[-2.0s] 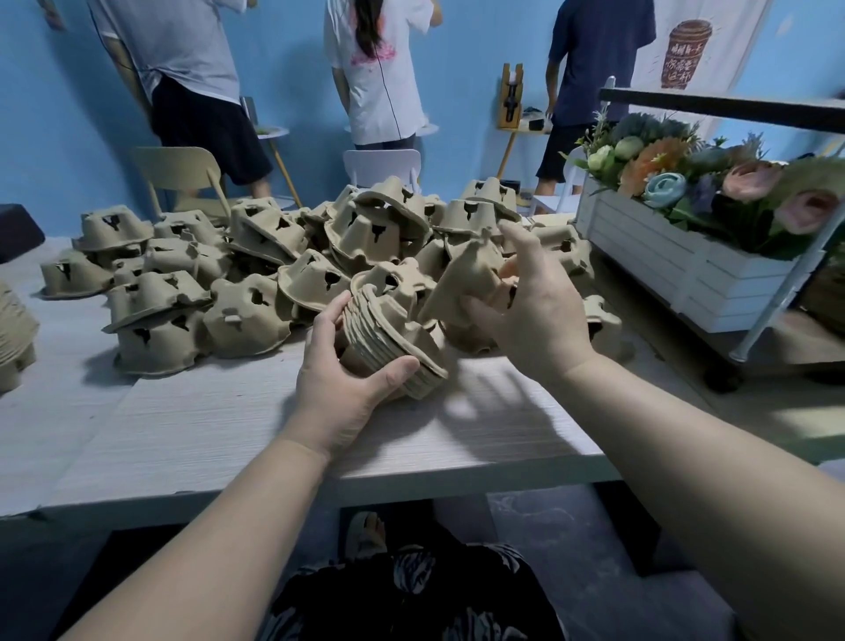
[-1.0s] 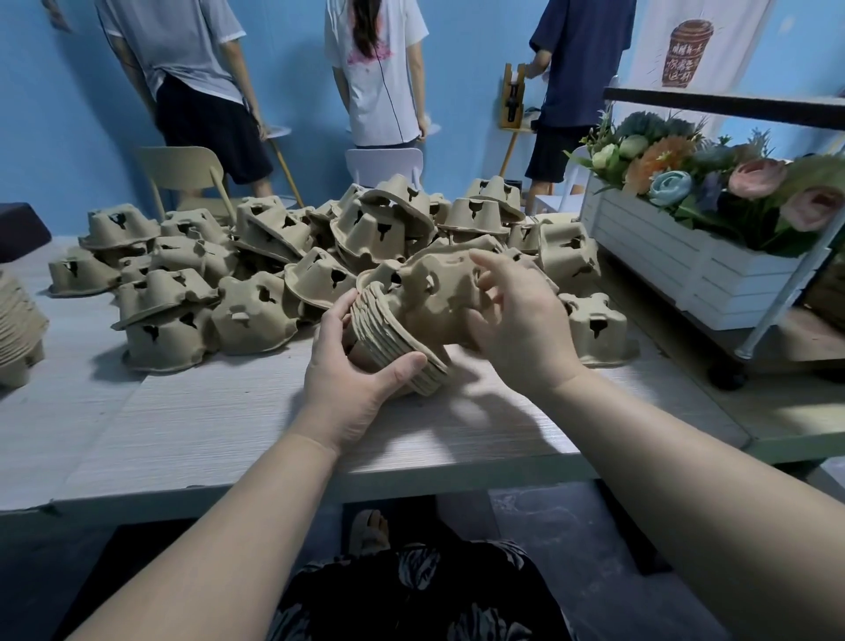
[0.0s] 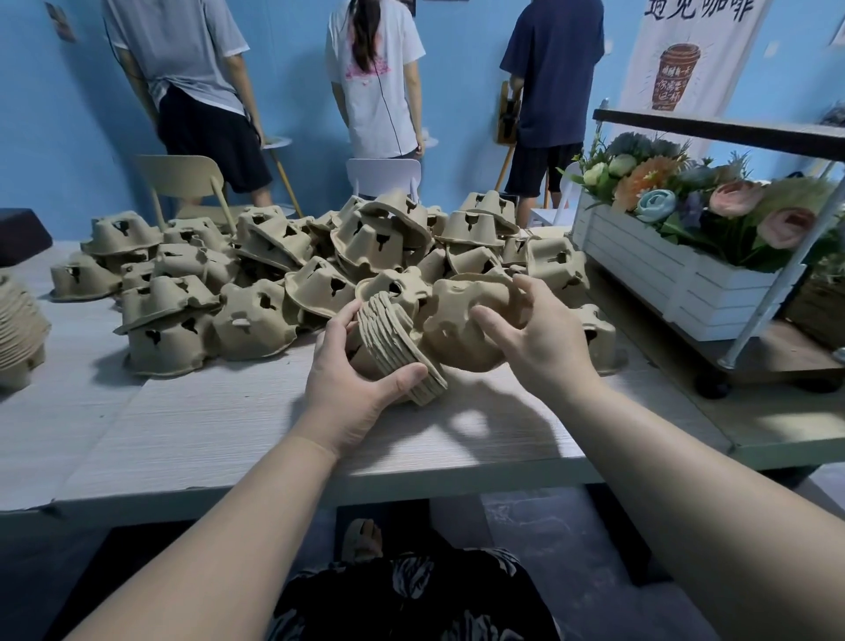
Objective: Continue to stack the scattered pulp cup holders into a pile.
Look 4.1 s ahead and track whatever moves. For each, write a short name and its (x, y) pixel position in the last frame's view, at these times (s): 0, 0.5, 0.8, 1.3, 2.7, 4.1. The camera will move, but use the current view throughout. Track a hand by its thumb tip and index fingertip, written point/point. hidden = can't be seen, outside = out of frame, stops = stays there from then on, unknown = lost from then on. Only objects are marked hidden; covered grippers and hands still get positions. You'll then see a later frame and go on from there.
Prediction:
brown pulp cup holder: (467, 321) (431, 317) (416, 333) hidden hidden hidden
brown pulp cup holder: hidden (499, 300) (499, 300) (488, 308) (472, 332) (522, 285)
right hand: (476, 308)/(508, 272) (462, 330)/(458, 322) (450, 359)/(435, 342) (472, 330)/(494, 276) (473, 324)/(479, 292) (542, 299)/(533, 306)

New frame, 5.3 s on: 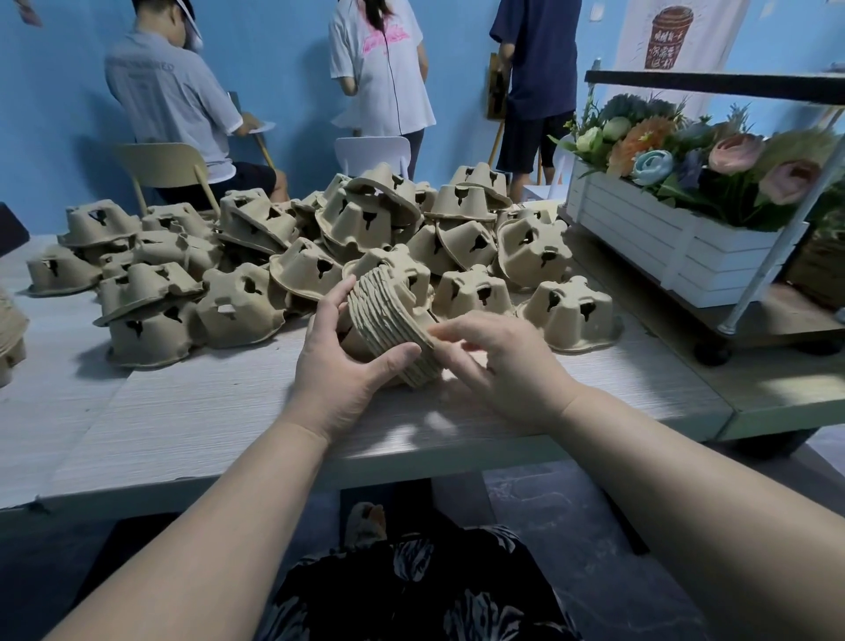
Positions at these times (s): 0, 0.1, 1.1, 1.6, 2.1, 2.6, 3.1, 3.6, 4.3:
brown pulp cup holder: (470, 293) (470, 293) (475, 295) (482, 294) (471, 300) (475, 290) (500, 292) (467, 309) (419, 307)
right hand: (437, 339)/(427, 329) (456, 306)/(458, 297) (479, 312)/(486, 265) (500, 308)/(510, 275) (472, 296)/(493, 249) (478, 318)/(496, 247) (499, 319)/(500, 309) (499, 321)/(504, 259) (453, 329)/(433, 311)

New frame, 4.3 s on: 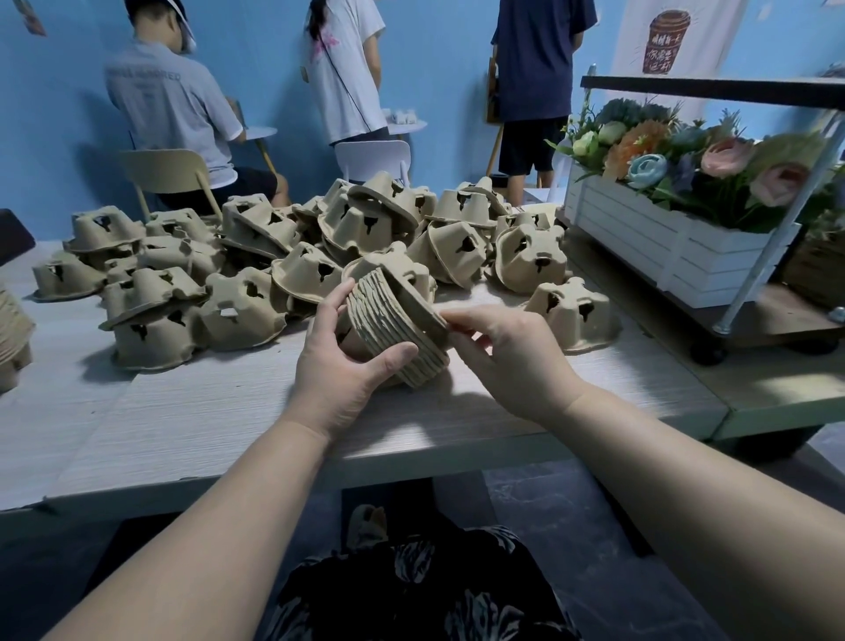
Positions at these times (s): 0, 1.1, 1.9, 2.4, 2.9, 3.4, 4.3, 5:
nested stack of pulp cup holders: (392, 330) (440, 333) (440, 333) (441, 332) (437, 332) (436, 331) (421, 333) (342, 333)
brown pulp cup holder: (572, 315) (555, 324) (524, 308) (526, 301) (528, 305) (515, 311) (449, 310) hidden
brown pulp cup holder: (393, 267) (393, 267) (393, 267) (393, 267) (393, 267) (393, 267) (393, 267) (374, 281)
left hand: (416, 350)/(359, 278) (465, 362)/(411, 278) (462, 360)/(406, 277) (461, 361)/(409, 277) (462, 361)/(408, 275) (463, 359)/(404, 277) (448, 359)/(384, 280) (362, 352)/(326, 260)
right hand: (452, 330)/(431, 313) (543, 326)/(573, 284) (547, 337)/(548, 312) (539, 299)/(539, 256) (513, 322)/(517, 274) (530, 333)/(543, 322) (483, 342)/(460, 323) (427, 295)/(418, 281)

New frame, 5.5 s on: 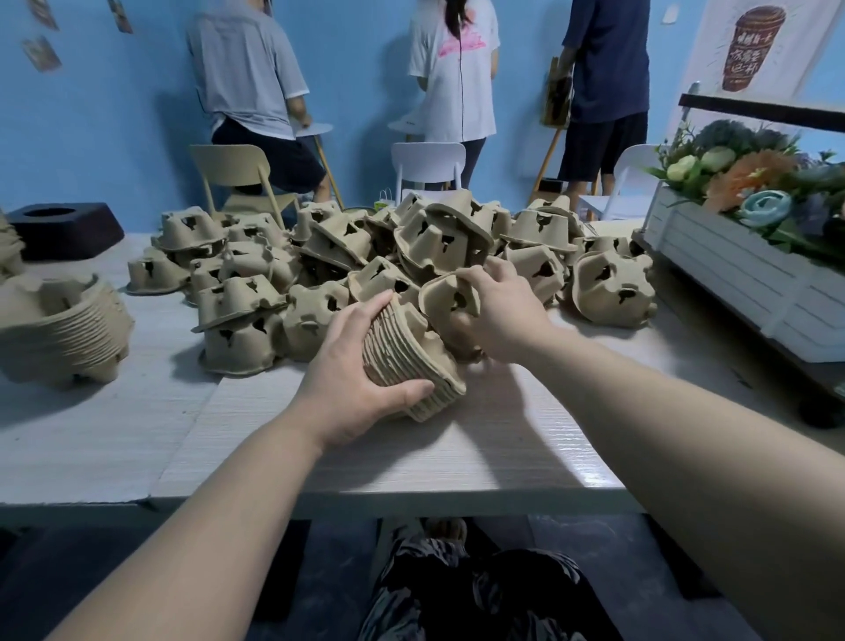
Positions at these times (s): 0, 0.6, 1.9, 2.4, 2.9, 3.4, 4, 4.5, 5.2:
nested stack of pulp cup holders: (408, 358) (410, 359) (409, 362) (413, 360) (405, 357) (408, 356) (417, 352) (430, 342) (430, 343)
brown pulp cup holder: (452, 312) (537, 326) (445, 334) (429, 347) hidden hidden hidden hidden hidden
brown pulp cup holder: hidden (466, 325) (466, 325) (466, 325) (450, 324) (480, 346) (523, 319) (530, 334) (452, 317)
left hand: (434, 391)/(397, 290) (431, 391)/(395, 290) (427, 385)/(394, 288) (441, 376)/(413, 283) (432, 379)/(384, 278) (435, 378)/(387, 277) (442, 373)/(400, 274) (456, 359)/(410, 269) (463, 362)/(408, 271)
right hand: (452, 311)/(458, 269) (529, 341)/(561, 280) (483, 365)/(472, 356) (460, 386)/(442, 367) (447, 315)/(464, 275) (479, 342)/(486, 295) (513, 346)/(557, 262) (552, 319)/(555, 322) (486, 352)/(474, 346)

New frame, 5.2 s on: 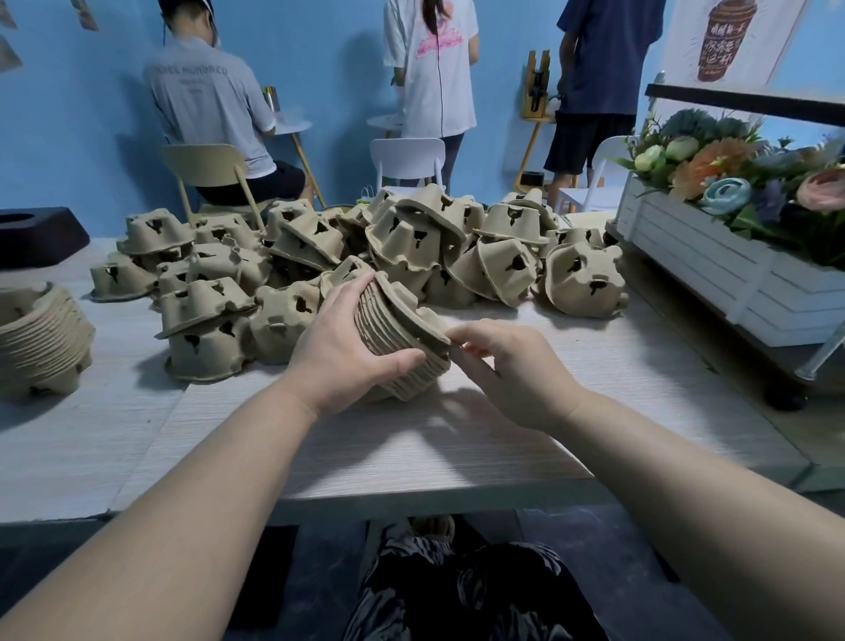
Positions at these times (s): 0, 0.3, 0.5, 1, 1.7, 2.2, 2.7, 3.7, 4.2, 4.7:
nested stack of pulp cup holders: (397, 341) (404, 338) (425, 323) (440, 317) (440, 339) (482, 347) (491, 347) stops
brown pulp cup holder: (500, 272) (500, 272) (500, 264) (505, 267) (562, 284) (570, 314) (611, 330) (622, 279) (527, 324) (511, 325)
left hand: (429, 359)/(375, 269) (430, 360)/(383, 264) (451, 344)/(409, 252) (466, 340)/(425, 250) (461, 364)/(427, 265) (509, 376)/(470, 270) (520, 375)/(476, 271) (519, 376)/(476, 270) (518, 377)/(474, 269) (515, 370)/(471, 267)
right hand: (454, 348)/(444, 343) (462, 318)/(463, 302) (501, 277)/(509, 239) (512, 282)/(504, 259) (565, 302)/(600, 259) (564, 332)/(580, 268) (617, 346)/(633, 279) (662, 288)/(658, 279) (574, 338)/(568, 335) (544, 362)/(532, 355)

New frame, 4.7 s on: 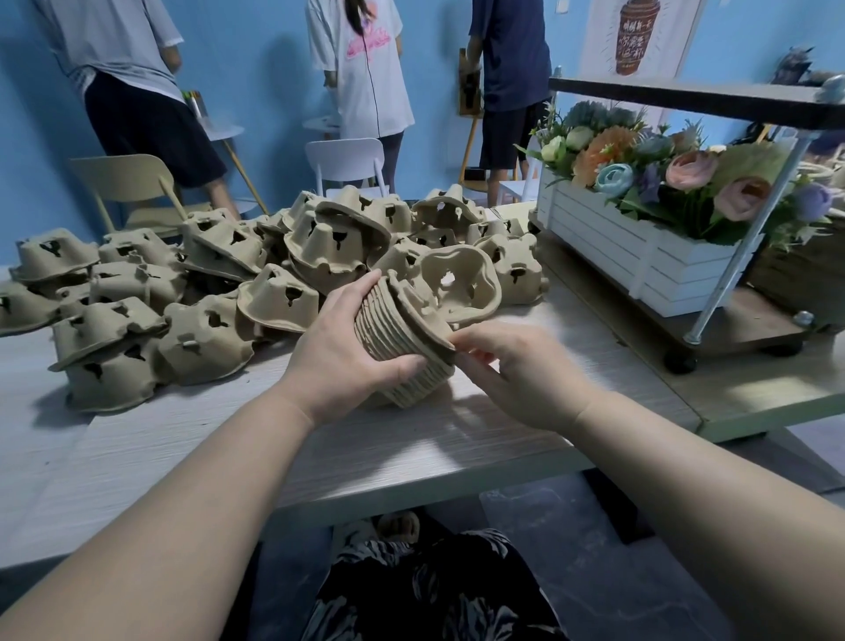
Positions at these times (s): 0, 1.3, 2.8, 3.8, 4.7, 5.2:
nested stack of pulp cup holders: (401, 342) (384, 325) (379, 324) (419, 304) (420, 309) (414, 318)
brown pulp cup holder: (456, 286) (448, 238) (381, 288) hidden hidden hidden
brown pulp cup holder: (512, 270) (512, 270) (512, 270) (496, 271) (515, 271) (460, 276)
left hand: (423, 364)/(382, 266) (404, 347)/(362, 257) (398, 342)/(359, 255) (438, 324)/(403, 243) (438, 331)/(401, 248) (432, 337)/(396, 252)
right hand: (459, 353)/(448, 348) (484, 266)/(485, 258) (418, 321)/(399, 309) (497, 273)/(522, 253) (535, 295)/(537, 291) (499, 289)/(489, 284)

